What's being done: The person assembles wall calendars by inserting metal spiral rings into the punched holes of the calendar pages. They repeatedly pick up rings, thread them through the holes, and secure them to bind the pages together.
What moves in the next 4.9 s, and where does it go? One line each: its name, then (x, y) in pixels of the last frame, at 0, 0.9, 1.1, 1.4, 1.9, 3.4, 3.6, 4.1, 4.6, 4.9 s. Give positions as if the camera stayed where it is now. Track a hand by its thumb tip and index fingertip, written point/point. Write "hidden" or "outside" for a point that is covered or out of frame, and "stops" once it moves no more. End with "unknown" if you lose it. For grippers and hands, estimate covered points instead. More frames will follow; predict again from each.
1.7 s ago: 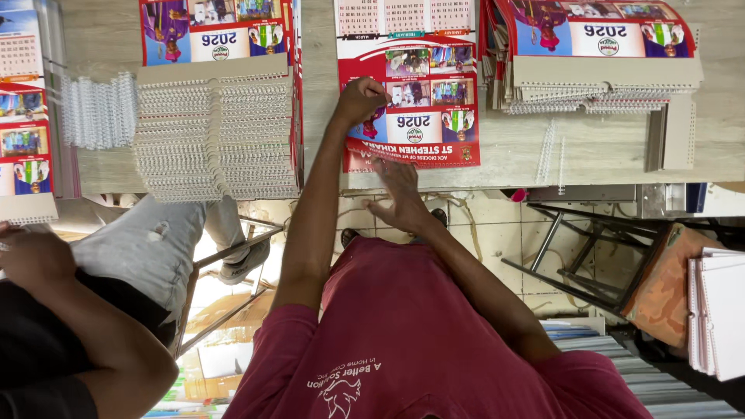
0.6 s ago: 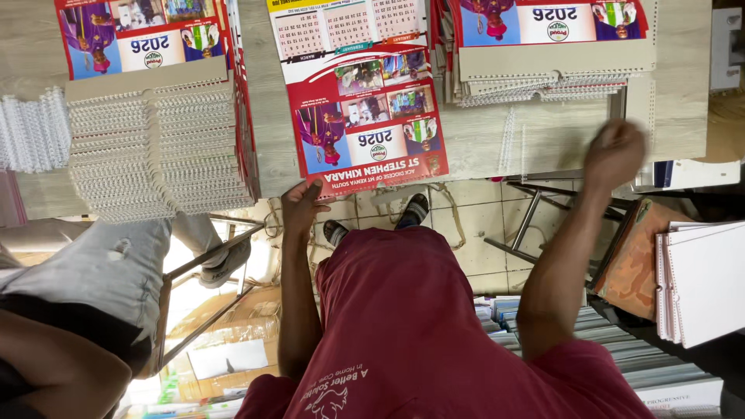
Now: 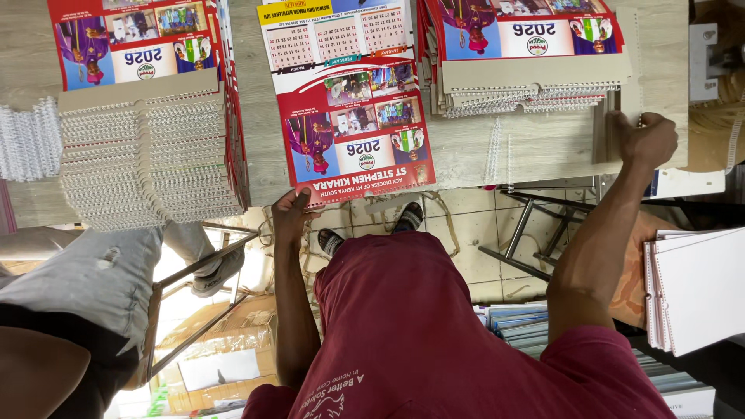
punched grey cardboard strip: (631, 111) (486, 135) (377, 182) (368, 188) (363, 193) (369, 188) (373, 185) (374, 185) (376, 187) (366, 195)
white spiral binding ring: hidden hidden hidden hidden hidden (538, 160) (539, 152) (556, 155) (572, 149) (517, 157)
white spiral binding ring: hidden hidden hidden hidden hidden hidden hidden hidden (591, 129) (500, 130)
left hand: (308, 190)/(311, 187) (306, 189)/(312, 191) (311, 191)/(317, 193) (309, 194)/(318, 196) (307, 199)/(318, 202) (310, 197)/(313, 190) (311, 197)/(315, 191) (312, 199)/(317, 193) (312, 198)/(316, 192) (323, 196)/(321, 187)
right hand: (612, 110)/(637, 136) (503, 160)/(521, 143) (420, 198)/(417, 167) (400, 201)/(399, 171) (393, 205)/(389, 175) (550, 156)/(538, 151) (558, 154)/(545, 153) (572, 145)/(548, 143) (592, 142)/(568, 142) (533, 139)/(508, 157)

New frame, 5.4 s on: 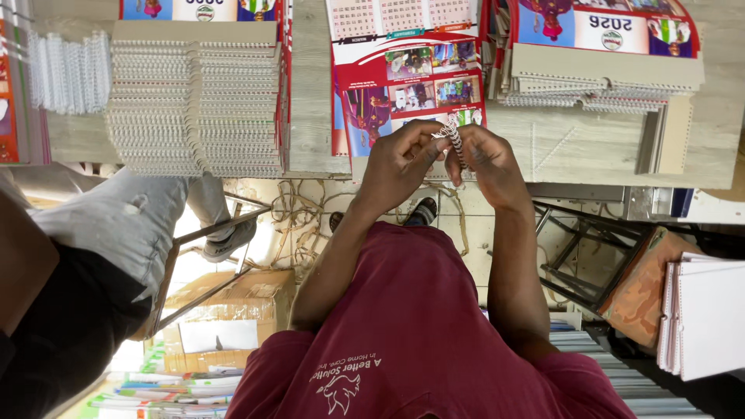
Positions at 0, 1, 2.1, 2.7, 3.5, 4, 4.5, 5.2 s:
white spiral binding ring: (454, 142) (434, 130) (409, 143) (407, 143) (410, 141) (409, 140) (398, 117) (439, 175)
white spiral binding ring: (446, 132) (444, 128) (438, 127) (445, 138) (454, 134) (454, 133) (565, 156) (617, 141)
left hand: (440, 143)/(447, 132) (424, 135)/(433, 136) (422, 135)/(420, 123) (422, 133)/(419, 123) (431, 131)/(427, 122) (428, 132)/(430, 130) (396, 133)/(397, 120) (447, 183)/(445, 177)
right hand: (470, 141)/(444, 147) (452, 139)/(445, 133) (449, 135)/(440, 132) (445, 140)/(442, 136) (454, 133)/(450, 133) (453, 135)/(448, 135) (563, 147)/(561, 142) (446, 200)/(443, 175)

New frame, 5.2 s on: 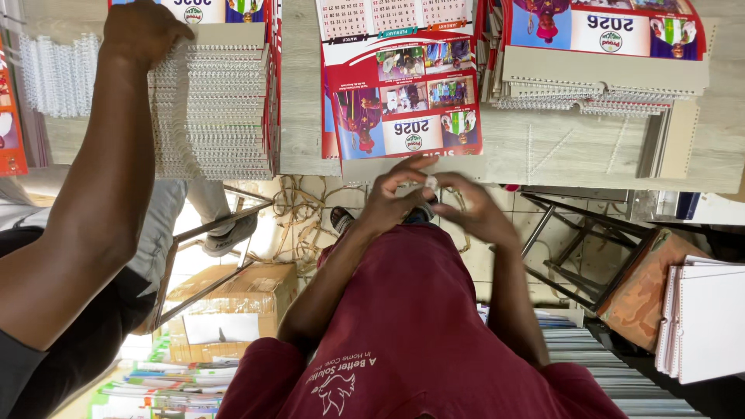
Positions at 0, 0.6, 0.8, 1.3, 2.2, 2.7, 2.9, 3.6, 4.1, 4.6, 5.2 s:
white spiral binding ring: (426, 183) (412, 182) (416, 179) (504, 183) (499, 159) (508, 162) (503, 154) (393, 184) (366, 184) (366, 181) (372, 178)
left hand: (432, 192)/(431, 185) (333, 184)/(343, 199) (351, 174)/(357, 187) (350, 176)/(355, 183) (343, 172)/(352, 179) (341, 173)/(351, 180) (341, 174)/(351, 179) (344, 174)/(353, 179) (345, 175)/(353, 180) (354, 180)/(353, 179) (355, 178)/(353, 178)
right hand: (433, 208)/(430, 181) (412, 188)/(399, 184) (402, 181)/(405, 193) (496, 176)/(488, 187) (481, 154)/(484, 160) (497, 154)/(500, 151) (491, 160)/(486, 149) (394, 182)/(386, 188) (355, 184)/(353, 180) (363, 182)/(383, 209) (365, 181)/(363, 185)

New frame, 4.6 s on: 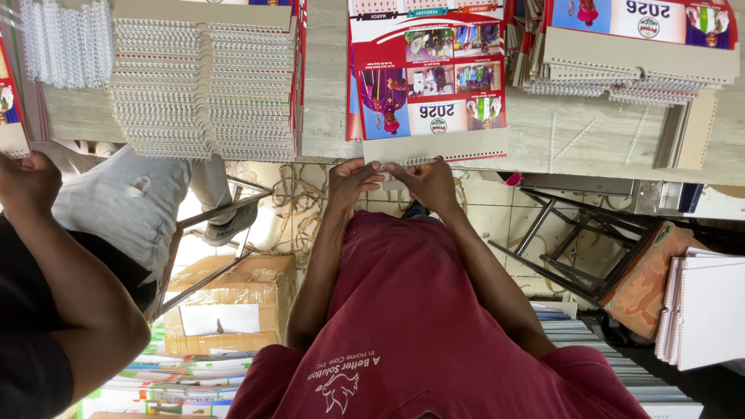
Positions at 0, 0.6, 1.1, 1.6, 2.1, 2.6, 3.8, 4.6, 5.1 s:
red 2026 wall calendar: (427, 58) (429, 56) (428, 56) (424, 59) (413, 56) (411, 60) (410, 60) (410, 54) (414, 54)
punched grey cardboard strip: (435, 147) (438, 144) (436, 145) (431, 148) (409, 150) (406, 152) (401, 151) (404, 147) (406, 146)
white spiral binding ring: (393, 165) (398, 162) (396, 164) (393, 166) (369, 161) (364, 162) (360, 162) (361, 155) (362, 155)
white spiral binding ring: (575, 139) (575, 139) (575, 139) (575, 139) (575, 139) (575, 144) (446, 162) stops
left hand: (381, 164)/(378, 164) (383, 161)/(379, 162) (381, 161)/(378, 169) (371, 160)/(367, 164) (404, 158)/(405, 176) (397, 162)/(400, 167) (419, 159)/(413, 165) (425, 154)/(417, 164) (424, 156)/(417, 162)
right hand: (393, 165)/(411, 193) (390, 166)/(387, 170) (416, 155)/(413, 163) (418, 152)/(420, 179) (448, 176)/(441, 178) (583, 135)/(581, 142) (430, 162)/(434, 182) (456, 157)/(452, 162) (473, 146)/(462, 162)

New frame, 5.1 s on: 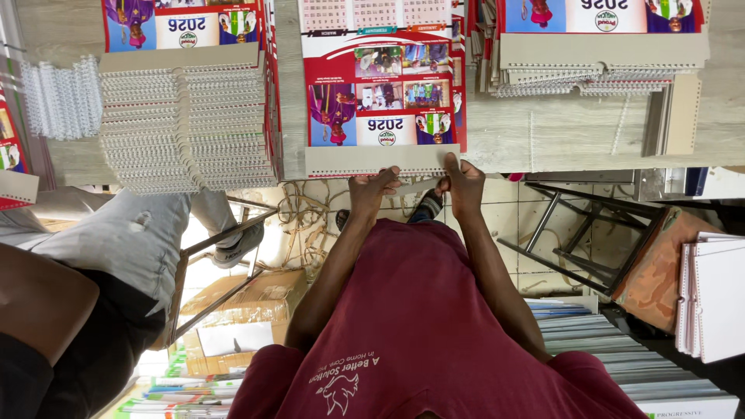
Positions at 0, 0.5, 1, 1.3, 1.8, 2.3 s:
red 2026 wall calendar: (378, 72) (379, 75) outside outside outside outside
punched grey cardboard strip: (382, 161) (383, 168) (617, 49) (632, 37) (626, 44) (623, 43)
white spiral binding ring: (340, 173) (348, 188) (536, 75) (578, 52) (571, 63) (570, 67)
white spiral binding ring: (424, 172) (420, 178) (687, 75) (698, 46) (688, 56) (689, 54)
left hand: (399, 169)/(395, 175) (333, 175)/(332, 193) (504, 55)/(507, 73) (561, 36)/(549, 57) (554, 49)/(542, 92) (545, 70)/(533, 98)
right hand: (448, 155)/(441, 171) (422, 169)/(416, 198) (673, 62)/(662, 98) (691, 36)/(671, 70) (690, 45)/(661, 83) (623, 79)/(624, 65)

